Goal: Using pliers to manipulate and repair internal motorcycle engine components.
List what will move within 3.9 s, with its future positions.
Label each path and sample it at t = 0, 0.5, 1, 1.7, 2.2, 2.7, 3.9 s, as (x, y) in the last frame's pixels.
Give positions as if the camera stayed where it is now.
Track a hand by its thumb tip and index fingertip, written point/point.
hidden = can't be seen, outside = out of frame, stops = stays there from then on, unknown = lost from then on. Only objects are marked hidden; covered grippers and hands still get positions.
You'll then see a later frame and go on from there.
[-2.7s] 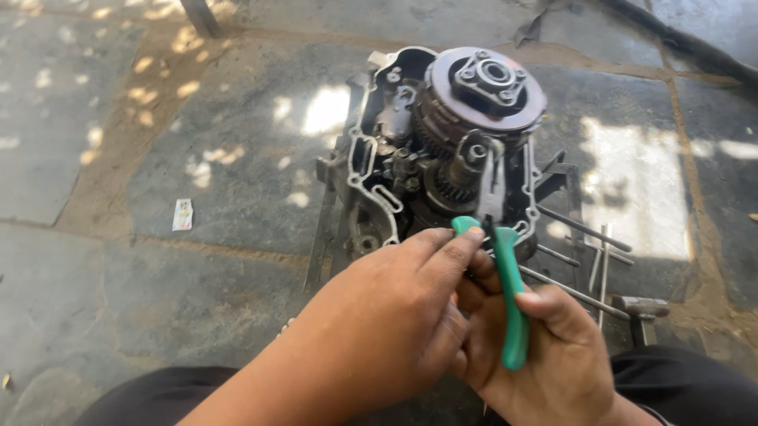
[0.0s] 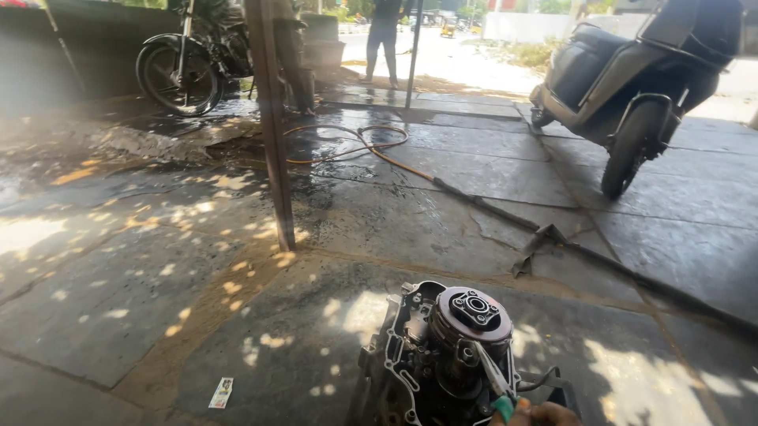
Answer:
green-handled needle-nose pliers: hidden (517, 395) (546, 387) (499, 425) (451, 408) (478, 409) (456, 387)

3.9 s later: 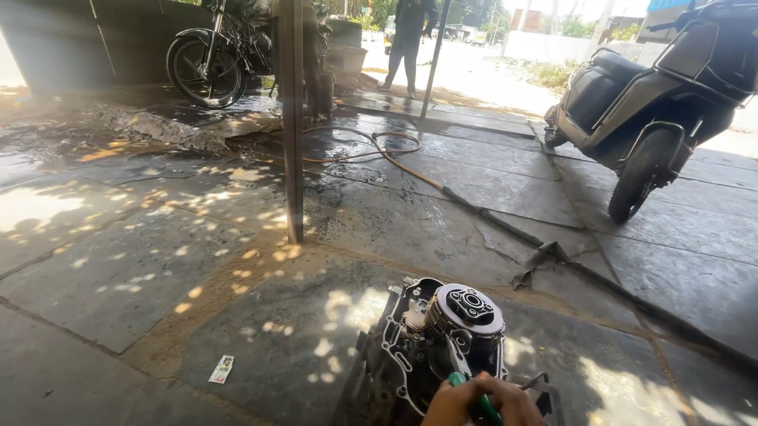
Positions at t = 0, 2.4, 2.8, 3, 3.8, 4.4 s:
green-handled needle-nose pliers: (462, 376) (480, 375) (488, 388) (489, 381) (520, 388) (472, 383)
left hand: (481, 387)/(484, 388) (474, 418)/outside (498, 399)/(539, 398) (513, 399)/(551, 393) (576, 407)/(576, 390) (475, 414)/(528, 421)
right hand: (481, 394)/(490, 376) (483, 411)/(502, 391) outside outside/(528, 425) (611, 423)/(587, 411) (492, 403)/(502, 409)

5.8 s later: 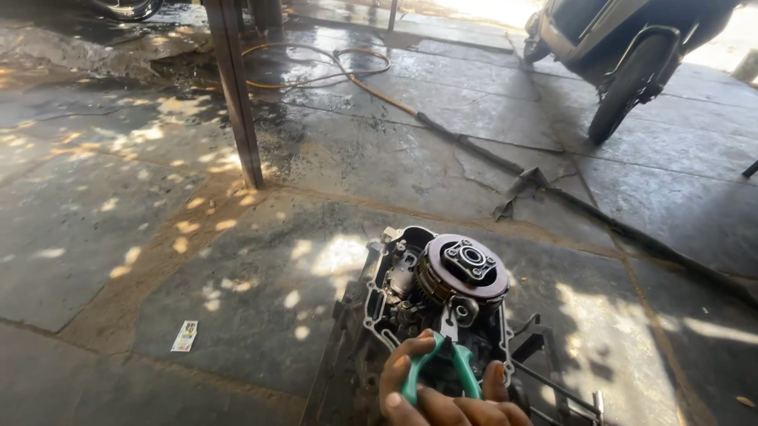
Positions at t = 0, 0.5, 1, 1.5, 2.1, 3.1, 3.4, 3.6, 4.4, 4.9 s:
green-handled needle-nose pliers: (447, 343) (457, 352) (498, 364) (502, 376) (502, 413) (603, 392) outside outside outside outside
left hand: (445, 380)/(407, 360) (504, 372)/(444, 378) (582, 419)/(580, 396) outside/(612, 423) outside outside/(377, 369) outside/(315, 385) outside/(297, 376) outside outside
right hand: (389, 405)/(388, 388) (441, 373)/(443, 378) (586, 376)/(549, 363) (599, 381)/(557, 394) (648, 403)/outside outside outside outside outside outside

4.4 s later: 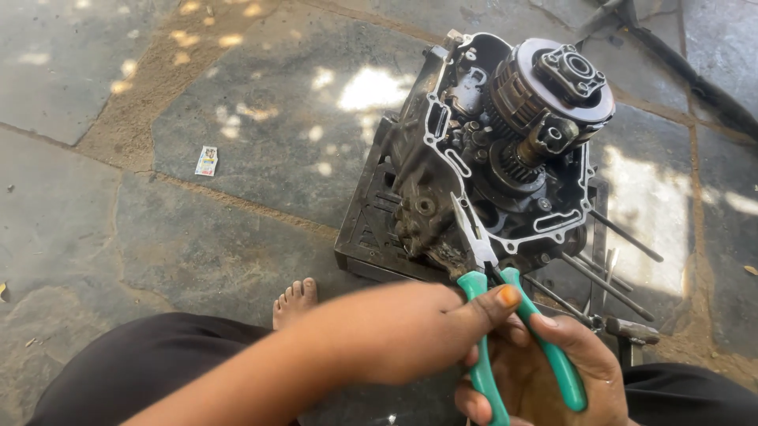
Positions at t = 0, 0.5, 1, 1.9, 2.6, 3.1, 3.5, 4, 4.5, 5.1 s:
green-handled needle-nose pliers: (491, 275) (492, 276) (487, 279) (529, 254) (505, 267) (498, 262) (498, 262) (487, 269) (482, 261) (489, 262)
left hand: (506, 298)/(451, 365) (519, 378)/(512, 344) (516, 384)/(515, 341) (528, 299)/(519, 254) (517, 299)/(497, 272) (515, 294)/(494, 267) (515, 291)/(498, 262) (490, 289)/(476, 261) (483, 282)/(458, 261) (494, 289)/(467, 262)
right hand: (543, 317)/(511, 336) (542, 327)/(495, 318) (540, 336)/(523, 337) (558, 281)/(523, 290) (548, 288)/(482, 298) (548, 284)/(485, 302) (548, 286)/(492, 302) (526, 300)/(473, 309) (521, 278)/(473, 301) (526, 279)/(479, 305)

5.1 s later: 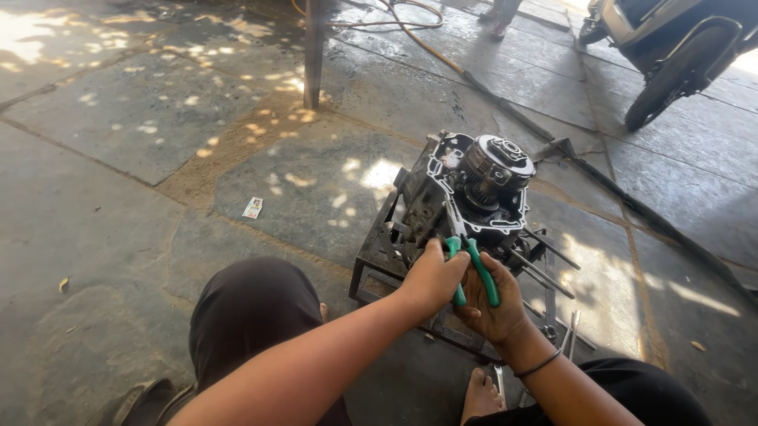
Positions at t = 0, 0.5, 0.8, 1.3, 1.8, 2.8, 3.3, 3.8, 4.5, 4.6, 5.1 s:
green-handled needle-nose pliers: (462, 241) (463, 239) (465, 239) (462, 243) (463, 247) (469, 205) (466, 207) (464, 204) (519, 185) (518, 195) (520, 200)
left hand: (464, 254)/(449, 251) (465, 250)/(448, 246) (468, 251)/(446, 242) (459, 221)/(454, 192) (460, 218)/(449, 192) (436, 199)/(429, 190) (425, 189)/(418, 184) (427, 191)/(420, 188) (455, 205)/(449, 193) (456, 210)/(448, 205) (448, 201)/(448, 206)
right hand: (485, 253)/(455, 265) (486, 248)/(453, 262) (487, 250)/(455, 262) (483, 252)/(454, 256) (476, 274)/(452, 262) (461, 240)/(479, 214) (463, 239)/(475, 208) (462, 239)/(475, 207) (515, 206)/(527, 190) (516, 209)/(525, 201) (526, 214)/(516, 215)

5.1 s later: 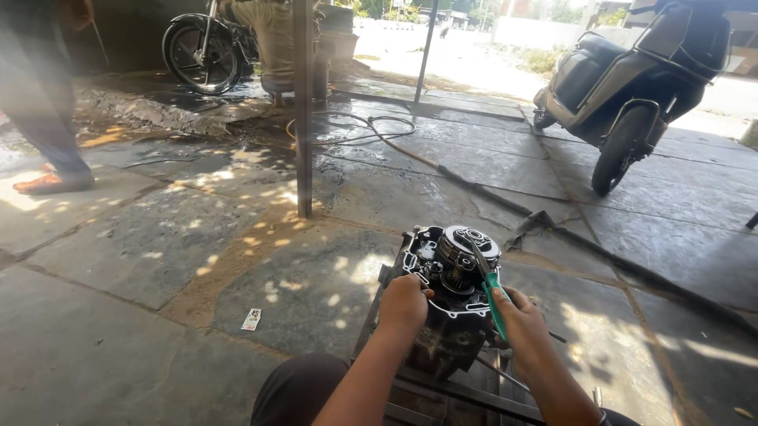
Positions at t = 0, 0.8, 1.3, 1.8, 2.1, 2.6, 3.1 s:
green-handled needle-nose pliers: (490, 277) (505, 266) (509, 276) (517, 275) (515, 275) (504, 284) (494, 284)
left hand: (423, 288)/(425, 293) (424, 292)/(417, 294) (412, 291)/(414, 290) (417, 285)/(411, 279) (414, 282)/(415, 271) (416, 277)/(416, 269) (419, 279)/(422, 270)
right hand: (498, 291)/(491, 291) (520, 285)/(497, 296) (523, 289)/(502, 299) (533, 288)/(514, 302) (536, 286)/(517, 297) (524, 292)/(507, 303) (514, 294)/(496, 305)

